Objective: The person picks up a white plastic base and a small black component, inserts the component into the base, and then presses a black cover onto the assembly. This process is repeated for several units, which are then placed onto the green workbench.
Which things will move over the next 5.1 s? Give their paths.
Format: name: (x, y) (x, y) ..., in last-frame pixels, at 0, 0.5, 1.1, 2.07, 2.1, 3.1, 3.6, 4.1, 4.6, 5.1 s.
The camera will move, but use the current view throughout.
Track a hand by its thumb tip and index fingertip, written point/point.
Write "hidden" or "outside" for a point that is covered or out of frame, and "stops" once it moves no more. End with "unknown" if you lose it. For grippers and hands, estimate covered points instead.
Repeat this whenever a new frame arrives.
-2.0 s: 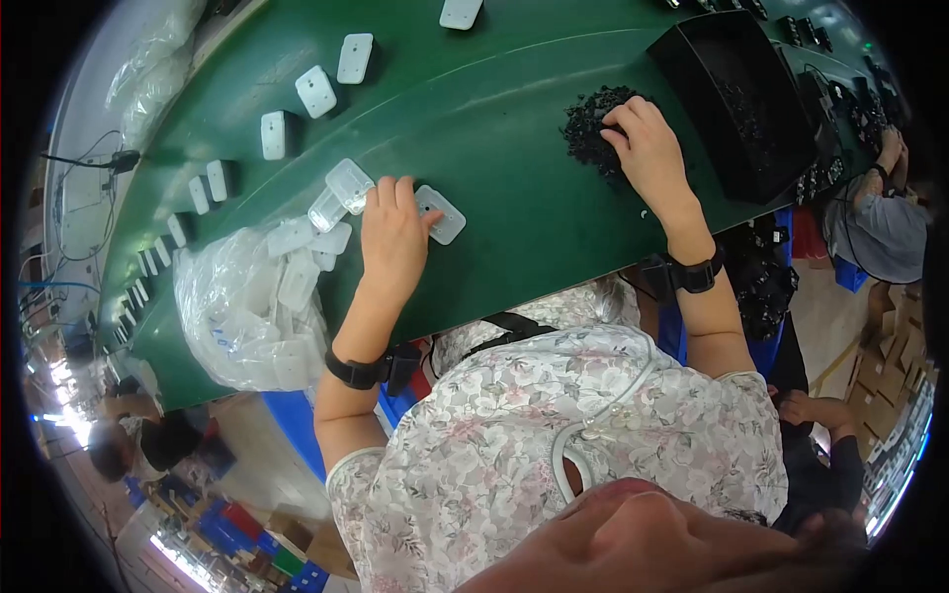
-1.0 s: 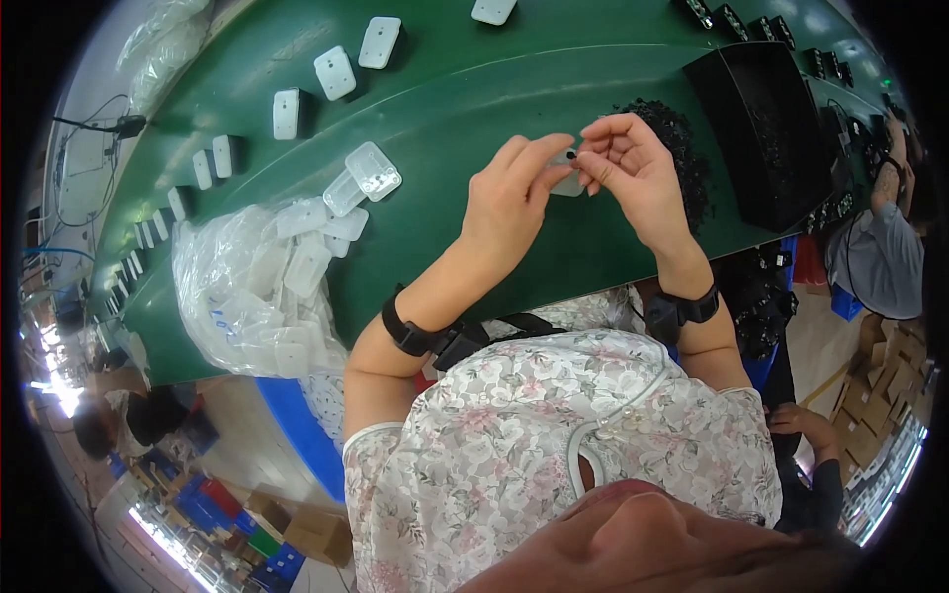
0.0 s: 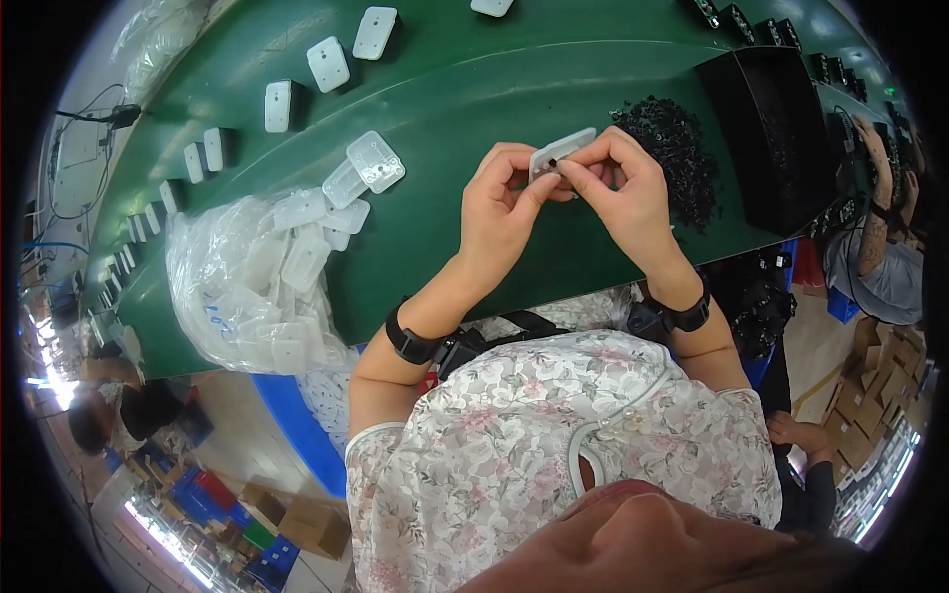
white plastic base: (562, 151) (562, 164) (488, 165) (481, 156) (490, 161) (507, 205) (503, 207) (513, 178) (486, 120) (383, 42)
black plastic cover: hidden hidden hidden (606, 230) (599, 233) (506, 192) (501, 196) (505, 162) (463, 106) (424, 64)
small black pin: (552, 163) (559, 170) (485, 160) (480, 158) (487, 162) hidden hidden hidden hidden (382, 33)
left hand: (549, 169)/(551, 166) (546, 172)/(546, 167) (453, 148)/(460, 140) (449, 180)/(444, 139) (460, 184)/(460, 140) (468, 222)/(499, 183) (450, 222)/(492, 183) (497, 185)/(485, 154) (475, 138)/(465, 116) (386, 51)/(390, 58)
right hand: (569, 167)/(575, 166) (571, 174)/(586, 149) (716, 181)/(727, 171) (622, 250)/(636, 215) (606, 253)/(616, 219) (534, 214)/(511, 181) (528, 214)/(504, 181) (527, 180)/(510, 130) (494, 115)/(479, 76) (503, 61)/(497, 25)

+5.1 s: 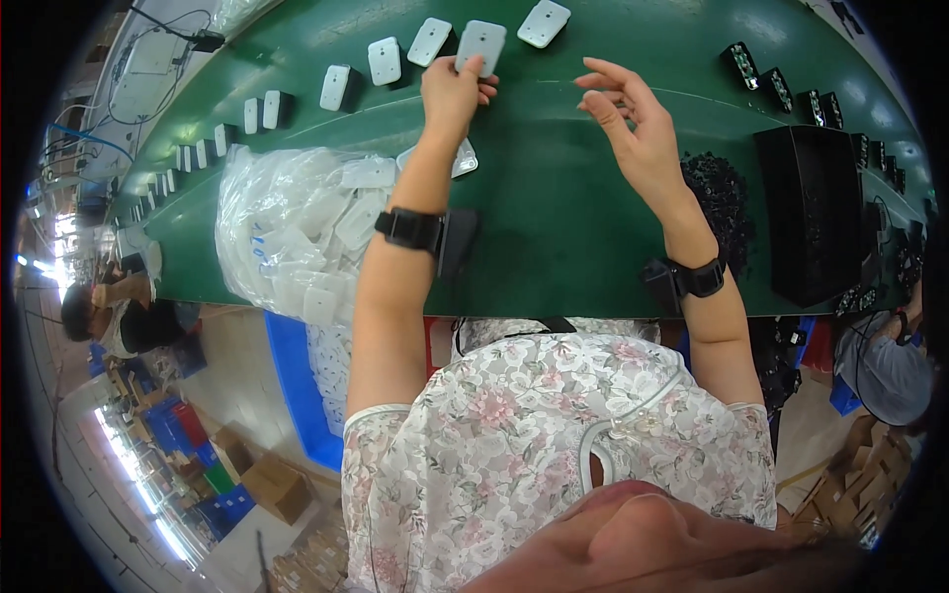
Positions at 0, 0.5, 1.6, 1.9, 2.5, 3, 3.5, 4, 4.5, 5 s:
white plastic base: (480, 47) (474, 45) (457, 52) stops
white plastic base: (463, 157) (463, 157) (555, 195) (566, 195) (619, 186) (606, 187) (603, 179) (602, 182) (602, 200) (596, 203)
black plastic cover: (514, 76) (494, 47) (475, 58) stops
small black pin: hidden hidden hidden hidden (632, 177) (608, 186) (599, 188) (594, 196) (599, 209) (575, 196)
left hand: (481, 56)/(482, 63) (476, 50)/(469, 69) (526, 208)/(549, 184) (545, 211)/(556, 177) (601, 187)/(613, 174) (589, 186)/(602, 179) (580, 193)/(581, 156) (586, 202)/(591, 191) (585, 207)/(584, 201) (560, 195)/(563, 188)
right hand: (589, 94)/(589, 61) (674, 146)/(661, 125) (688, 151)/(689, 141) (691, 152)/(688, 139) (640, 181)/(641, 174) (616, 193)/(617, 189) (613, 196)/(619, 197) (608, 201)/(616, 203) (618, 209)/(633, 187) (583, 216)/(601, 209)

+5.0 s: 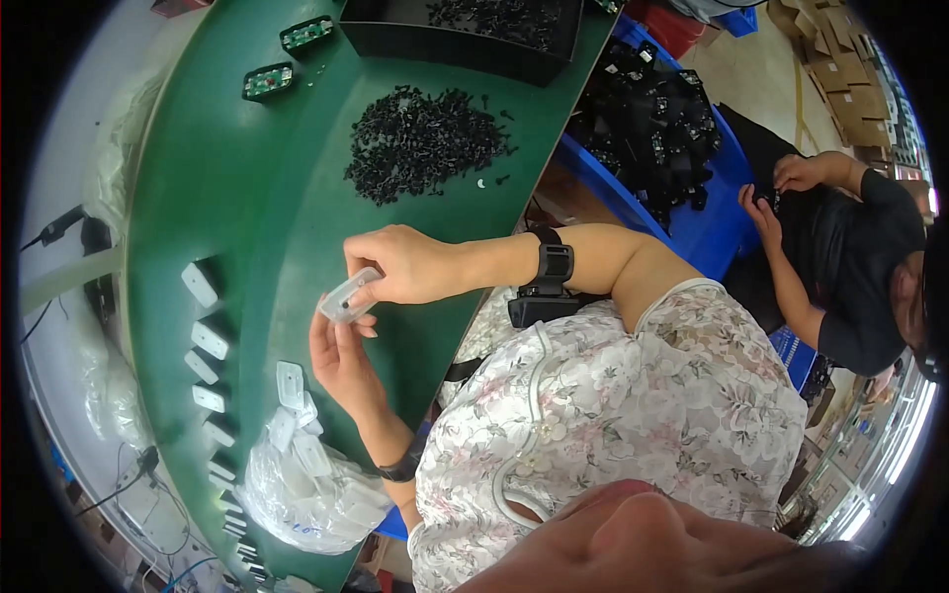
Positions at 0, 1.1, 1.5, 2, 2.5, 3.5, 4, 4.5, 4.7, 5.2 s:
white plastic base: (351, 295) (310, 322) (324, 332) (305, 313) (256, 268) (192, 333) stops
white plastic base: (291, 385) (291, 385) (291, 385) (291, 385) (291, 385) (294, 384) (287, 374) (331, 309) (333, 292) (367, 303)
black plastic cover: hidden (317, 224) (346, 271) (320, 259) hidden hidden hidden hidden hidden hidden
small black pin: (346, 304) (346, 275) (327, 257) (305, 234) (285, 213) hidden hidden hidden hidden hidden
small black pin: hidden hidden hidden hidden hidden hidden hidden (351, 220) (349, 255) (343, 285)
left hand: (340, 316)/(339, 306) (347, 303)/(312, 283) (341, 316)/(324, 281) (339, 279)/(305, 264) (279, 249)/(278, 239) (299, 373)/(273, 375) (308, 370)/(286, 371) (334, 300)/(326, 295) (343, 287)/(330, 279) (354, 286)/(334, 270)
right hand: (362, 309)/(367, 281) (337, 228)/(302, 212) (366, 272)/(328, 268) (336, 260)/(298, 249) (282, 223)/(252, 191) (385, 116)/(382, 107) (381, 130)/(379, 121) (356, 221)/(338, 209) (352, 251)/(339, 236) (354, 276)/(349, 272)

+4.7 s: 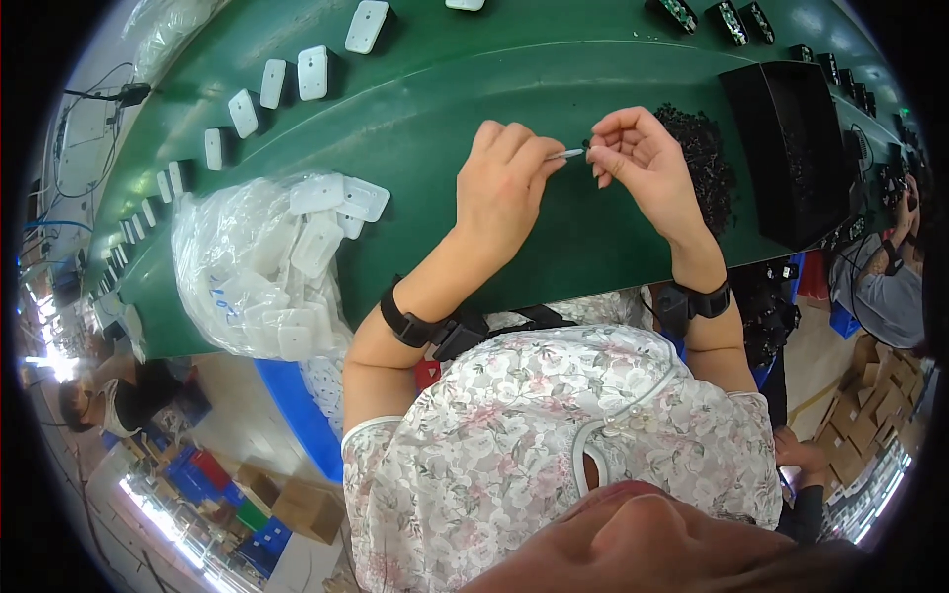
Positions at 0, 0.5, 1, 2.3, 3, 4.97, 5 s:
white plastic base: (565, 154) (563, 191) (555, 162) (565, 158) (524, 130) outside outside
small black pin: (586, 147) (560, 157) (548, 161) (551, 161) (522, 128) outside outside
left hand: (549, 157)/(557, 142) (548, 165)/(553, 138) (543, 174)/(543, 159) (527, 165)/(539, 148) (514, 154)/(497, 115) outside/(485, 12) outside/(481, 11)
right hand: (595, 149)/(597, 128) (578, 164)/(581, 158) (565, 165)/(576, 162) (562, 168)/(578, 152) (609, 80)/(608, 40) (705, 100)/(712, 86) (708, 116)/(716, 101)

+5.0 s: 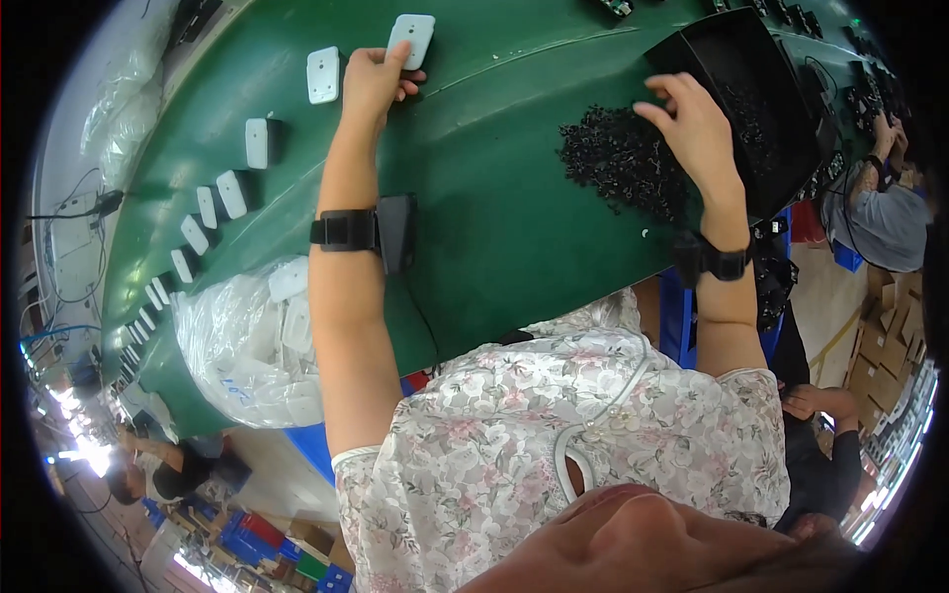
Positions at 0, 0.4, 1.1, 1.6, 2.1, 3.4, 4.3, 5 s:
white plastic base: (411, 42) (379, 83) stops
white plastic base: hidden hidden (439, 227) (445, 229) (455, 220) (484, 189) (506, 204) (453, 176)
small black pin: (412, 31) hidden hidden hidden hidden hidden hidden (337, 86)
small black pin: hidden hidden hidden hidden (512, 181) (485, 197) (502, 205) (449, 169)
left hand: (407, 38)/(408, 54) (355, 96)/(337, 99) (459, 242)/(438, 202) (441, 229)/(413, 213) (454, 223)/(446, 209) (481, 205)/(482, 197) (478, 210)/(494, 198) (471, 184)/(428, 156)
right hand: (649, 100)/(653, 82) (650, 127)/(659, 123) (556, 161)/(558, 152) (539, 178)/(536, 164) (524, 171)/(521, 170) (500, 196)/(509, 194) (512, 204)/(519, 191) (515, 65)/(512, 27)

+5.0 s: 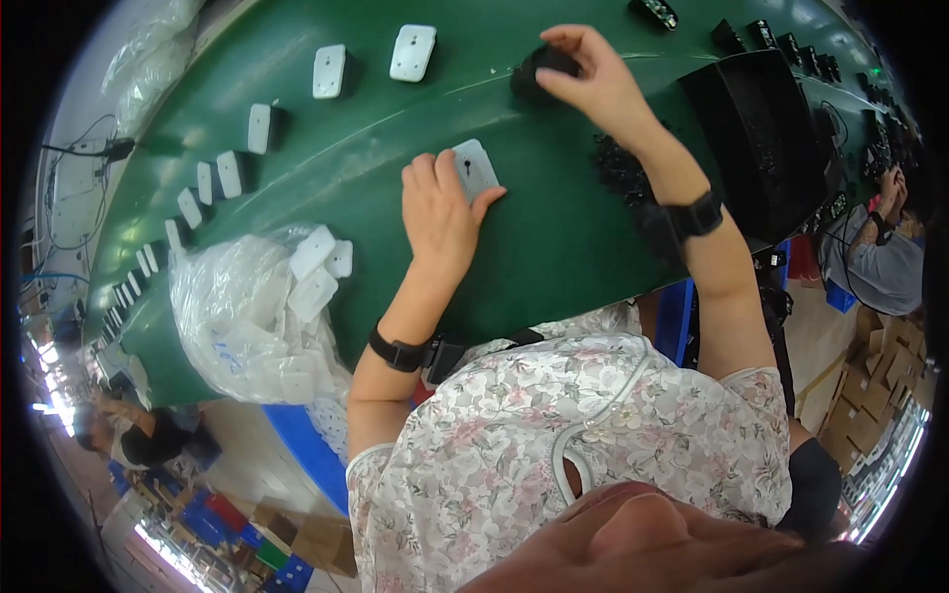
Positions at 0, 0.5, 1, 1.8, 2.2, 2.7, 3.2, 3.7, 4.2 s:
white plastic base: (474, 170) (501, 181) (514, 189) (497, 147) (503, 148) (502, 158) (513, 153) (460, 35) (452, 36)
black plastic cover: (546, 76) (512, 159) (511, 173) (494, 130) (487, 132) (524, 178) (551, 138) (503, 82) (468, 47)
small black pin: (469, 165) hidden hidden hidden hidden (512, 151) (485, 76) (464, 23) (454, 26)
left hand: (487, 183)/(450, 150) (468, 188)/(482, 144) (472, 208)/(498, 164) (477, 153)/(472, 123) (485, 149)/(482, 140) (483, 156)/(486, 159) (491, 151)/(492, 152) (447, 35)/(454, 49) (443, 40)/(438, 59)
right hand: (546, 73)/(548, 37) (538, 169)/(518, 136) (543, 184)/(509, 158) (508, 137)/(489, 107) (509, 143)/(496, 115) (523, 128)/(494, 128) (523, 152)/(506, 118) (654, 77)/(647, 60) (674, 129)/(677, 119)

